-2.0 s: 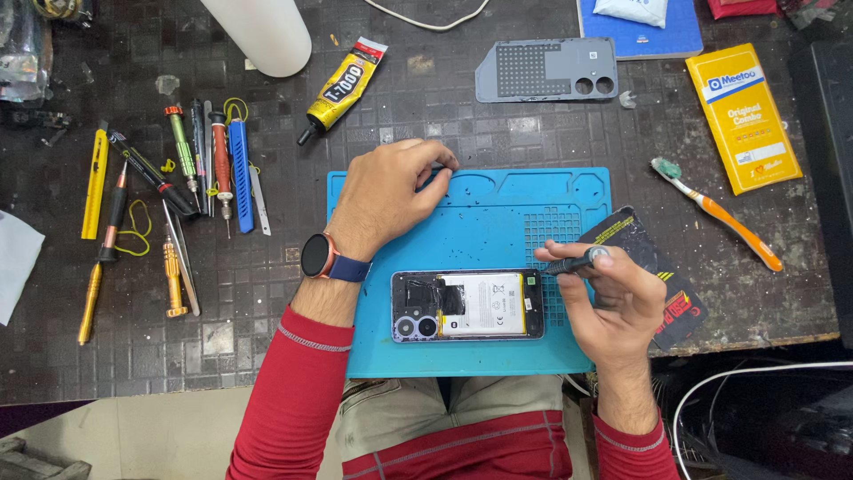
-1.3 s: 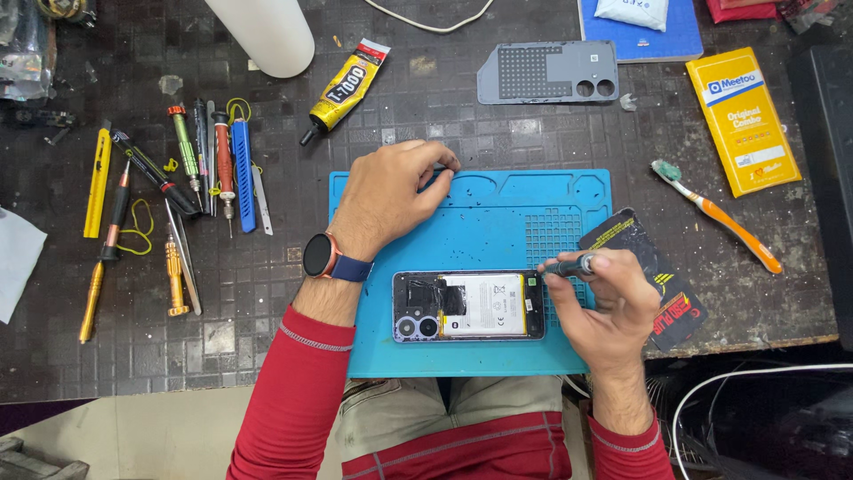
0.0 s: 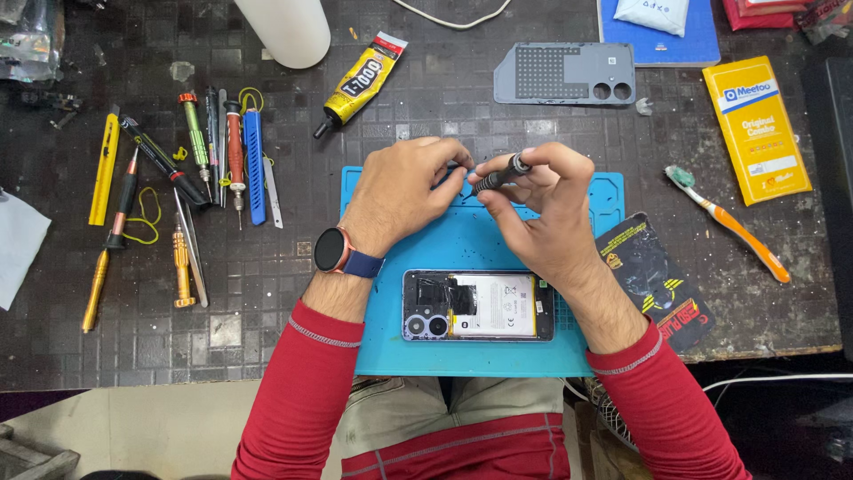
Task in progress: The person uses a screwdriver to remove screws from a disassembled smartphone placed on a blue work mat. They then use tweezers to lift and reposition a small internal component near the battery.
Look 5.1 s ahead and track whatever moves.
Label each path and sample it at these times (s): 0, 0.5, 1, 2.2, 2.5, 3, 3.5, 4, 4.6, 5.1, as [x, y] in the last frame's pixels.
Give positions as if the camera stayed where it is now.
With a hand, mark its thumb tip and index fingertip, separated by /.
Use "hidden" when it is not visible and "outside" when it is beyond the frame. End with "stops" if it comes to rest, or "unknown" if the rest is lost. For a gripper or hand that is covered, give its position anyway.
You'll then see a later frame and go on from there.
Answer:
dark grey precision screwdriver: [497, 177] [493, 178] [614, 200] [614, 271] [615, 285] [600, 305] [594, 296] stops
right hand: [487, 192]/[527, 159] [485, 193]/[522, 160] [589, 215]/[672, 172] [598, 280]/[647, 229] [594, 291]/[654, 246] [577, 307]/[641, 281] [590, 334]/[635, 293] [599, 330]/[639, 289] [577, 315]/[626, 283] [579, 311]/[630, 291]

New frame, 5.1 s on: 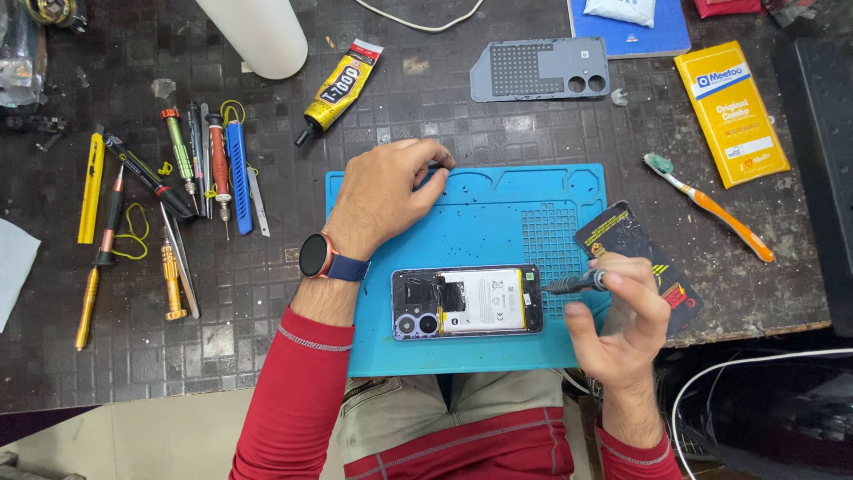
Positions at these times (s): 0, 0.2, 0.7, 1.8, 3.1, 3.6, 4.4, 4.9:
dark grey precision screwdriver: [574, 284] [576, 283] [574, 286] [575, 289] [526, 168] [528, 162] [504, 178] [559, 166]
left hand: [443, 176]/[447, 167] [443, 176]/[447, 167] [442, 176]/[446, 167] [441, 173]/[445, 163] [451, 175]/[447, 160] [461, 211]/[453, 162] [452, 198]/[455, 162] [451, 198]/[456, 162]
right hand: [565, 300]/[612, 277] [566, 300]/[615, 278] [558, 296]/[612, 275] [548, 295]/[614, 282] [513, 180]/[563, 140] [517, 175]/[562, 141] [498, 190]/[536, 154] [548, 182]/[607, 140]

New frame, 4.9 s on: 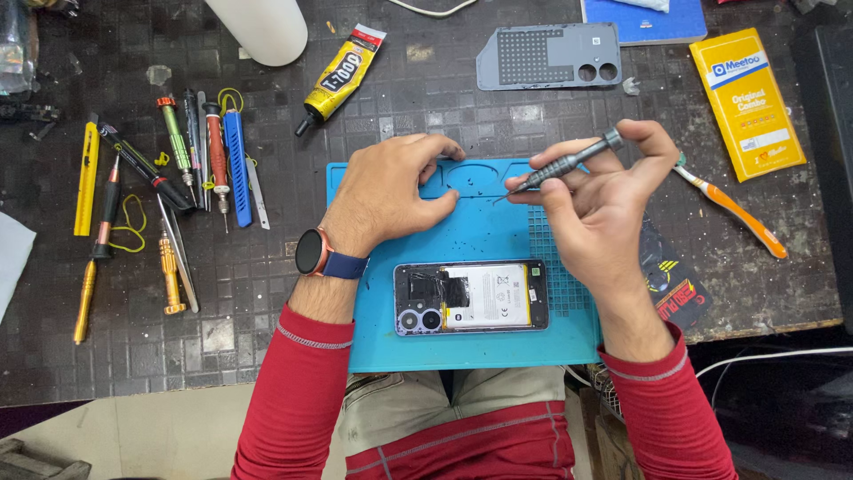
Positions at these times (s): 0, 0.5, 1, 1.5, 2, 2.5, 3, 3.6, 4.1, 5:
dark grey precision screwdriver: [562, 164] [624, 273] [607, 288] [603, 289] [602, 291] [601, 327] [586, 342] [594, 330] stops
right hand: [550, 181]/[612, 138] [607, 281]/[668, 235] [590, 297]/[640, 249] [583, 299]/[630, 249] [579, 302]/[630, 250] [571, 325]/[638, 302] [581, 364]/[609, 346] [588, 352]/[645, 330] [577, 345]/[635, 339] [581, 350]/[632, 337]

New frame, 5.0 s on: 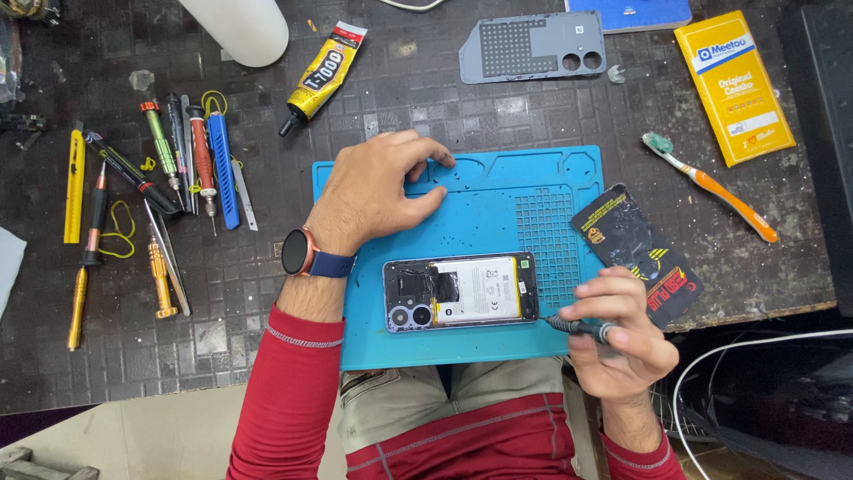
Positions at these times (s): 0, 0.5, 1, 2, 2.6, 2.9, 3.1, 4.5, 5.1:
dark grey precision screwdriver: [577, 327] [575, 325] [576, 326] [577, 324] [636, 268] [506, 95] [480, 131] [427, 217] [427, 239]
left hand: [438, 192]/[444, 168] [438, 192]/[444, 166] [439, 192]/[445, 165] [438, 189]/[444, 165] [444, 164]/[440, 163] [426, 161]/[434, 157] stops
right hand: [568, 341]/[617, 326] [570, 341]/[616, 324] [555, 338]/[620, 326] [562, 332]/[615, 323] [597, 255]/[704, 251] [480, 115]/[538, 65] [466, 154]/[505, 96] [435, 235]/[422, 161] [436, 259]/[398, 202]

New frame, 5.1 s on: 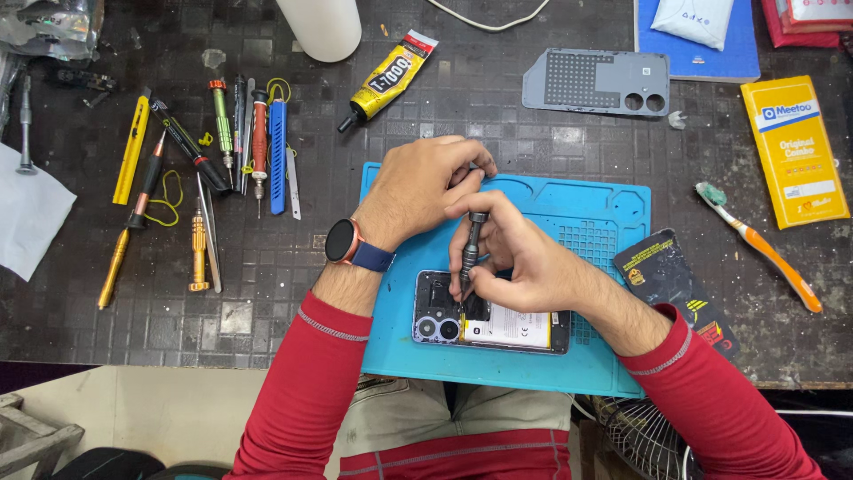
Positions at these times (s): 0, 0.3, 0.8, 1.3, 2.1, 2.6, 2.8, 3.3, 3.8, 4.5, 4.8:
dark grey precision screwdriver: [471, 255] [471, 255] [469, 257] [467, 265] [440, 323] [450, 316] [447, 302] stops
right hand: [475, 276]/[448, 215] [477, 276]/[447, 217] [476, 278]/[448, 219] [470, 288]/[441, 223] [452, 341]/[431, 331] [485, 354]/[447, 321] [493, 317]/[445, 302] [490, 321]/[440, 303] [489, 322]/[457, 313] [476, 320]/[442, 309] [478, 317]/[444, 307]

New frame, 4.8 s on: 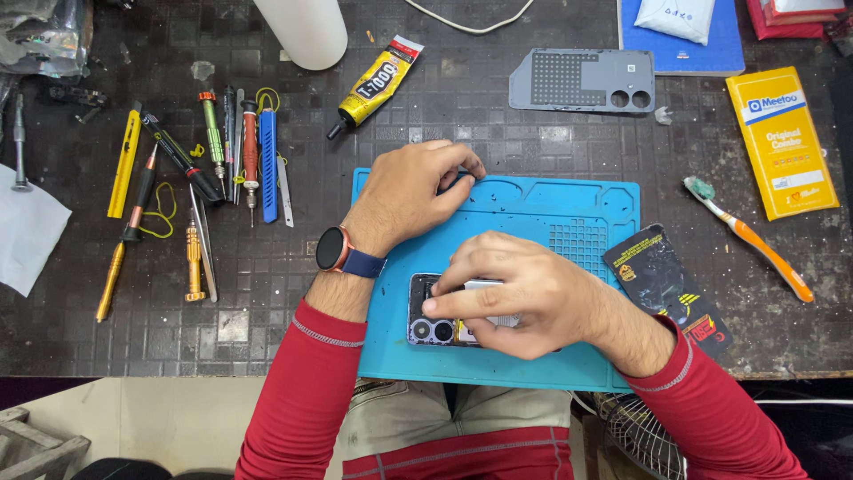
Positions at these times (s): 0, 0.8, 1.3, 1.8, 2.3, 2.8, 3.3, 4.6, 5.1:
dark grey precision screwdriver: [435, 311] [432, 310] [428, 312] [429, 320] [427, 312] [432, 321] [429, 312] [515, 172] [457, 250]
right hand: [469, 319]/[433, 311] [466, 322]/[426, 309] [461, 334]/[424, 317] [462, 336]/[422, 322] [458, 329]/[417, 314] [459, 337]/[425, 323] [453, 332]/[420, 310] [509, 185]/[525, 132] [460, 265]/[466, 227]

